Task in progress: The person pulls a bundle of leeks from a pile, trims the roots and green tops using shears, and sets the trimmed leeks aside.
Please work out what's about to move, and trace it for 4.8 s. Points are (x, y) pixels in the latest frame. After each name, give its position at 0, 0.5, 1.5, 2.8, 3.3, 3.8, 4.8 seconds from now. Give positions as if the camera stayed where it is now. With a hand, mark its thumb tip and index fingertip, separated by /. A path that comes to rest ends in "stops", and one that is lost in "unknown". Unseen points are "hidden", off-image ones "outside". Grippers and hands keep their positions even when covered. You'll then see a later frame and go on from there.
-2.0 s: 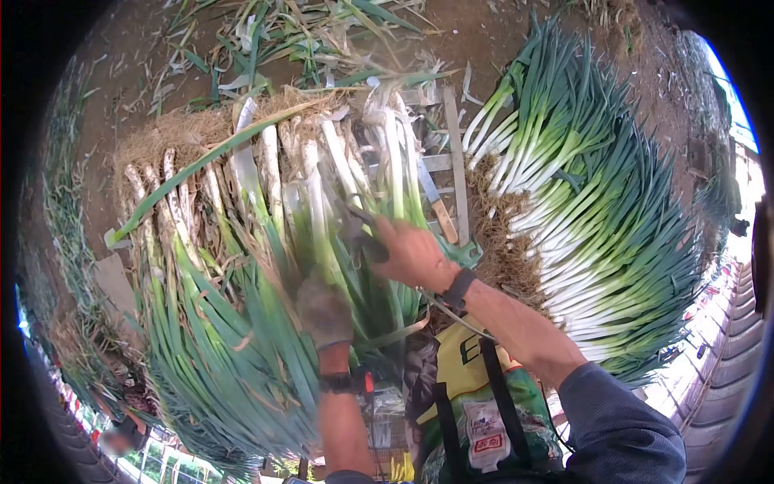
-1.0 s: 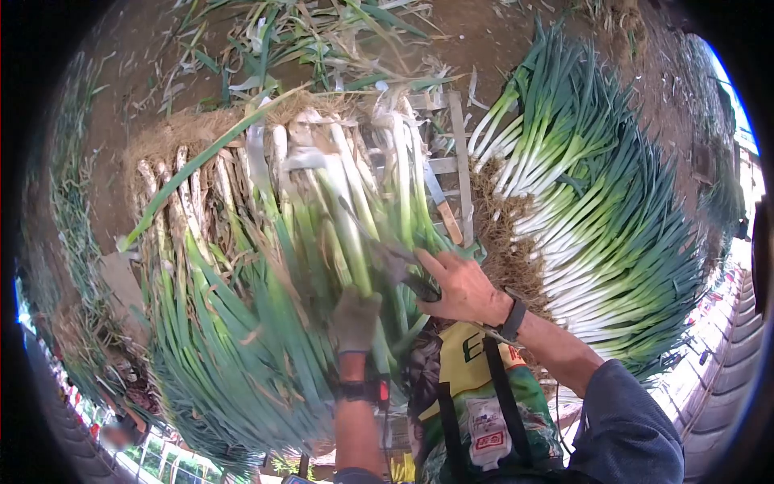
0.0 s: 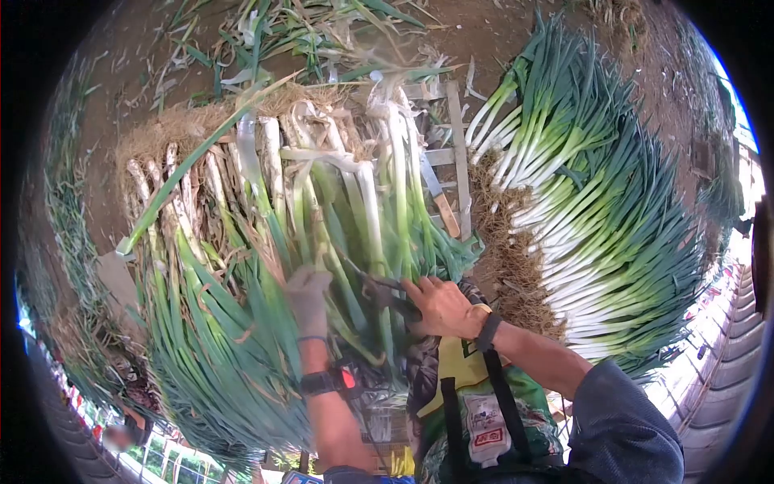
dark handheld trimming tool: (389, 295) (372, 257) (365, 245) (371, 295) (355, 302) (351, 307) (358, 329)
long leek: (322, 240) (300, 236) (322, 249) (366, 257) stops
long leek: hidden hidden hidden hidden (250, 247) (250, 247) (279, 280)
strip of leek leaf: hidden hidden hidden hidden (256, 240) (157, 114) hidden
left hand: (321, 274)/(323, 272) (201, 248)/(214, 221) (341, 283)/(332, 278) (359, 331)/(342, 319) (272, 277)/(261, 279) (173, 251)/(175, 234) (315, 309)/(289, 294)
right hand: (412, 323)/(406, 276) (389, 286)/(387, 243) (383, 275)/(382, 227) (403, 324)/(393, 273) (381, 329)/(370, 280) (378, 339)/(369, 288) (384, 358)/(372, 311)

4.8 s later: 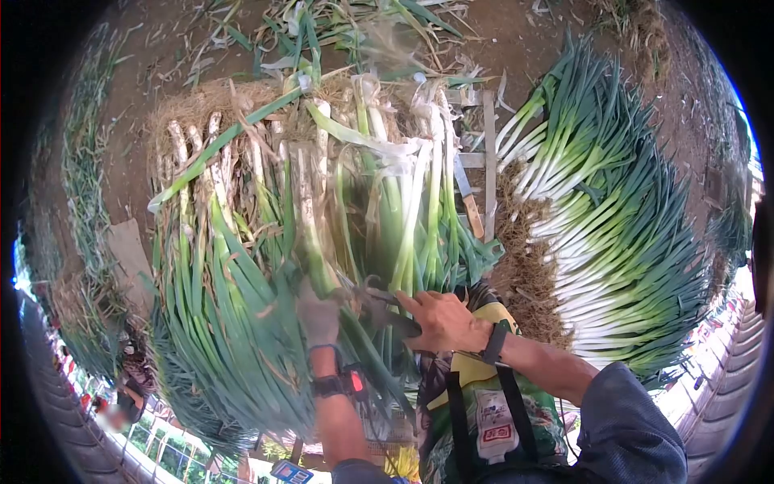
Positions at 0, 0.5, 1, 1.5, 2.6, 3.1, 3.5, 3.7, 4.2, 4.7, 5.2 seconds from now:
dark handheld trimming tool: (387, 310) (375, 291) (379, 305) (346, 241) (397, 290) (427, 290) (396, 296) (391, 291) (403, 299) (394, 325) (381, 276)
long leek: (314, 254) (312, 252) (309, 253) (308, 253) (278, 256) (376, 248) (379, 241) stops
long leek: (319, 200) (319, 200) (319, 200) (319, 200) (319, 200) (319, 200) (319, 200) (319, 200) (321, 221) (330, 253) (330, 248)
left hand: (343, 289)/(318, 273) (322, 283)/(313, 272) (309, 280)/(306, 272) (307, 282)/(296, 265) (308, 297)/(286, 281) (379, 284)/(369, 272) (325, 247)/(300, 237) (325, 247)/(301, 230) (325, 251)/(311, 247) (339, 280)/(327, 275) (338, 279)/(327, 271)
right hand: (409, 340)/(403, 293) (394, 319)/(389, 271) (398, 330)/(392, 286) (359, 268)/(366, 237) (421, 326)/(418, 273) (440, 325)/(444, 272) (415, 329)/(414, 280) (410, 323)/(410, 274) (418, 331)/(419, 283) (415, 353)/(412, 308) (397, 305)/(404, 269)

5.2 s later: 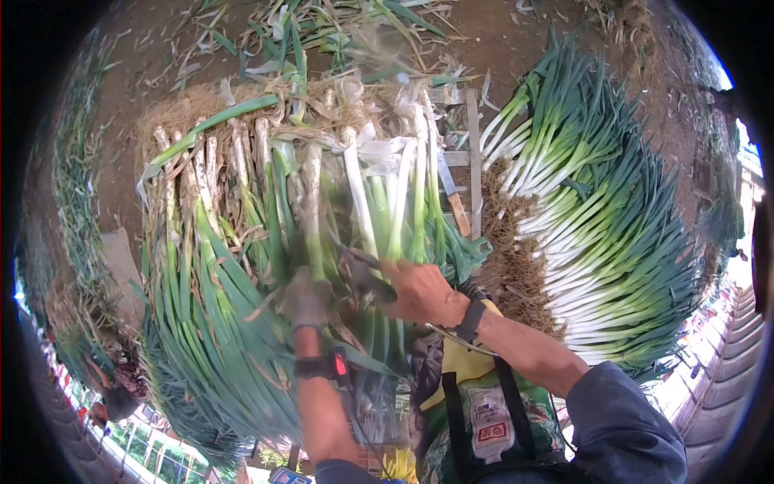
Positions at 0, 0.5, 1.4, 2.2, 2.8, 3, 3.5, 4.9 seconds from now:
dark handheld trimming tool: (368, 276) (353, 209) (393, 265) (475, 231) (488, 212) (492, 211) (473, 153) (475, 166)
long leek: (314, 248) (313, 244) (333, 265) (336, 236) (343, 222) (342, 222) (346, 228) hidden
left hand: (325, 281)/(314, 273) (326, 281)/(314, 272) (350, 303)/(333, 292) (349, 254)/(320, 235) (368, 249)/(339, 227) (372, 248)/(341, 228) (392, 246)/(354, 235) (370, 302)/(354, 280)
right hand: (384, 305)/(390, 268) (370, 243)/(380, 210) (412, 298)/(409, 252) (473, 263)/(485, 229) (492, 232)/(500, 232) (497, 228)/(505, 229) (475, 170)/(482, 170) (366, 286)/(362, 270)

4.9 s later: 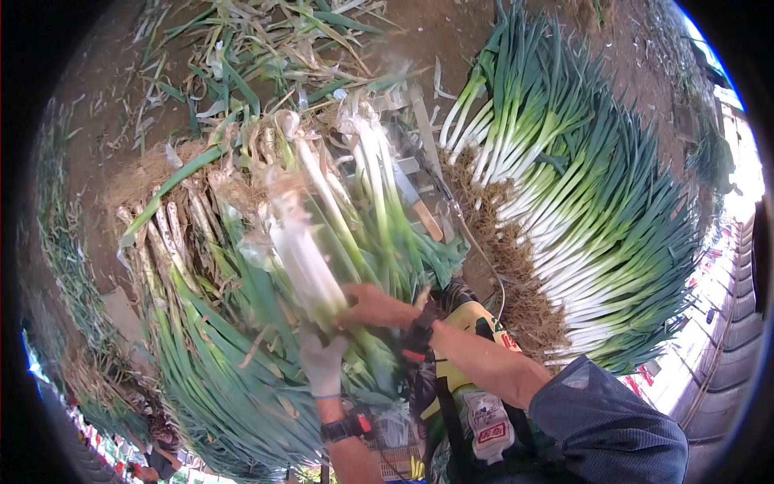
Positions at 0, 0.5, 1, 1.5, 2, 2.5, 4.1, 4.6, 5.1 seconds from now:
bundle of peeled leeks: (327, 302) (308, 310) (307, 311) (297, 315) (300, 323) (291, 332) outside stops
clump of loose leek skins: hidden hidden hidden (239, 193) (228, 198) (216, 215) (297, 323) (134, 83) (197, 62)
left hand: (344, 334)/(326, 316) (343, 328)/(307, 316) (333, 320)/(317, 313) (322, 320)/(312, 315) (309, 336)/(296, 316) (318, 345)/(273, 323) outside/(424, 480) outside/(426, 478) unknown
right hand: (332, 325)/(330, 306) (306, 323)/(318, 312) (318, 325)/(320, 302) (338, 251)/(347, 236) (335, 343)/(322, 317) (325, 367)/(322, 351) (305, 330)/(316, 330) unknown

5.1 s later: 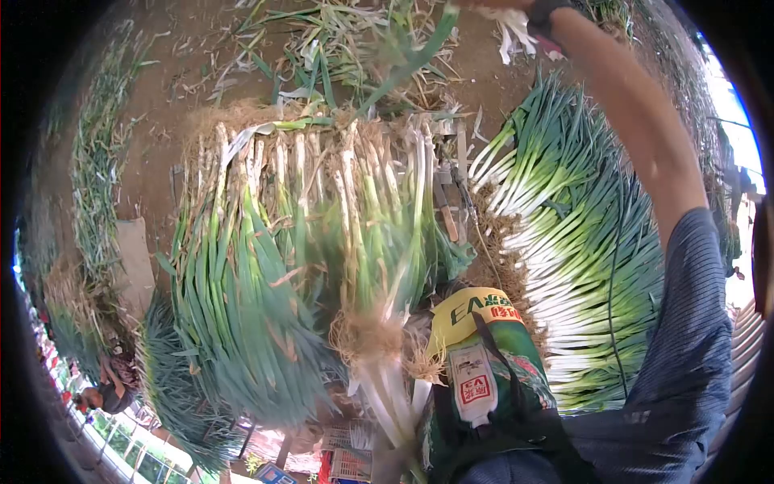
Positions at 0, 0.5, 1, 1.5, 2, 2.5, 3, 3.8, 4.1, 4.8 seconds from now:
bundle of peeled leeks: (405, 433) (402, 432) (404, 429) (405, 425) (406, 424) (407, 420) (408, 415) (353, 330) (351, 331) (346, 333)
clump of loose leek skins: (399, 60) (430, 74) (430, 74) (430, 74) (430, 74) hidden hidden hidden hidden hidden
withered leek leaf tip: hidden hidden hidden hidden hidden hidden hidden (239, 293) (251, 283) (255, 281)

